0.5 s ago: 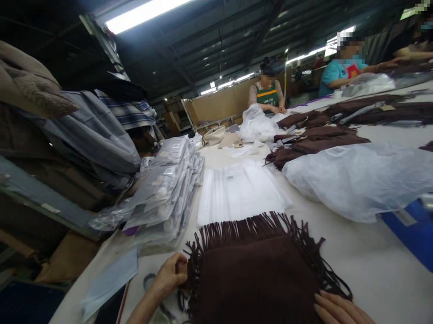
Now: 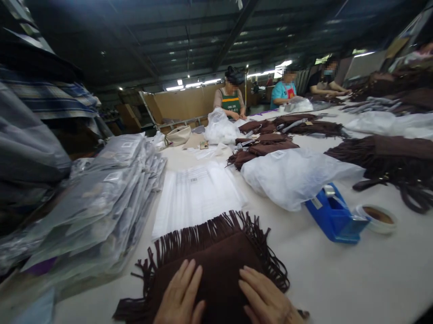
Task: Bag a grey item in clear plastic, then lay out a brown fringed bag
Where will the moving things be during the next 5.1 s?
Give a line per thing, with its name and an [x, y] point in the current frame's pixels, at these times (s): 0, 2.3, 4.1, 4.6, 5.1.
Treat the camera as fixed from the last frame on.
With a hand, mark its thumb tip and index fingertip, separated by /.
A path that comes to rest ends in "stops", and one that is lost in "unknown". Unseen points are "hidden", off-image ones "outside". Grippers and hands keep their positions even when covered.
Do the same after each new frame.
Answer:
brown fringed suede bag: [213, 274] [200, 281] [199, 285] [205, 282] [202, 284]
left hand: [185, 297]/[190, 271] [209, 279]/[208, 253] [109, 320]/[131, 292] outside outside
right hand: [252, 295]/[239, 280] [218, 265]/[222, 241] [215, 297]/[206, 279] unknown

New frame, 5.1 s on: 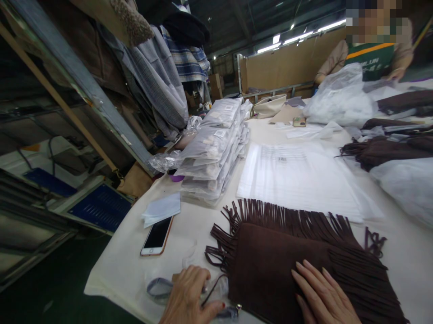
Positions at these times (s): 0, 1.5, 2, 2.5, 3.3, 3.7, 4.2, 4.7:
brown fringed suede bag: [292, 267] hidden [292, 262] [289, 262] [285, 255] [300, 268] [302, 271] [297, 266]

